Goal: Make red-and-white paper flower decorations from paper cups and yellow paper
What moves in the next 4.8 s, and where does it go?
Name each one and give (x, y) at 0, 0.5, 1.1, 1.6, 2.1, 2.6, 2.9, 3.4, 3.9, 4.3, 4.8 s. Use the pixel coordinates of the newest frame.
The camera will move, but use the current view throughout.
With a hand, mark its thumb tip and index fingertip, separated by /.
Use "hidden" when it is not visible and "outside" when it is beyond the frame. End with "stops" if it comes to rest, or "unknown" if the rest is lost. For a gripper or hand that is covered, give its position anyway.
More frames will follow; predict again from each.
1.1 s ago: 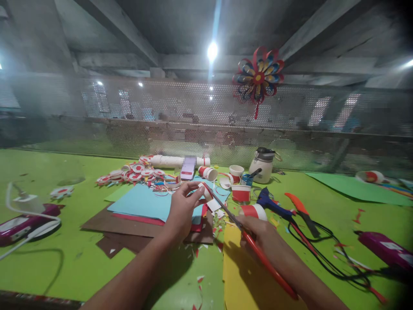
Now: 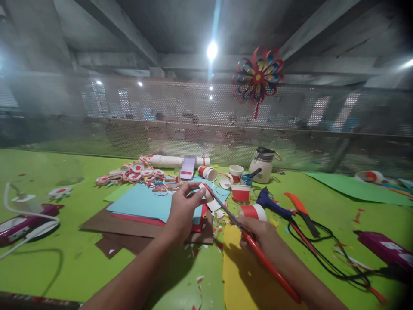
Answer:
right hand: (246, 239)/(236, 239) (248, 240)/(233, 236) (247, 240)/(234, 236) (248, 239)/(233, 235) (245, 236)/(234, 238) (246, 240)/(233, 235) (246, 237)/(233, 235) (247, 239)/(234, 238) (247, 238)/(230, 232) (247, 241)/(233, 236) (246, 238)/(231, 231)

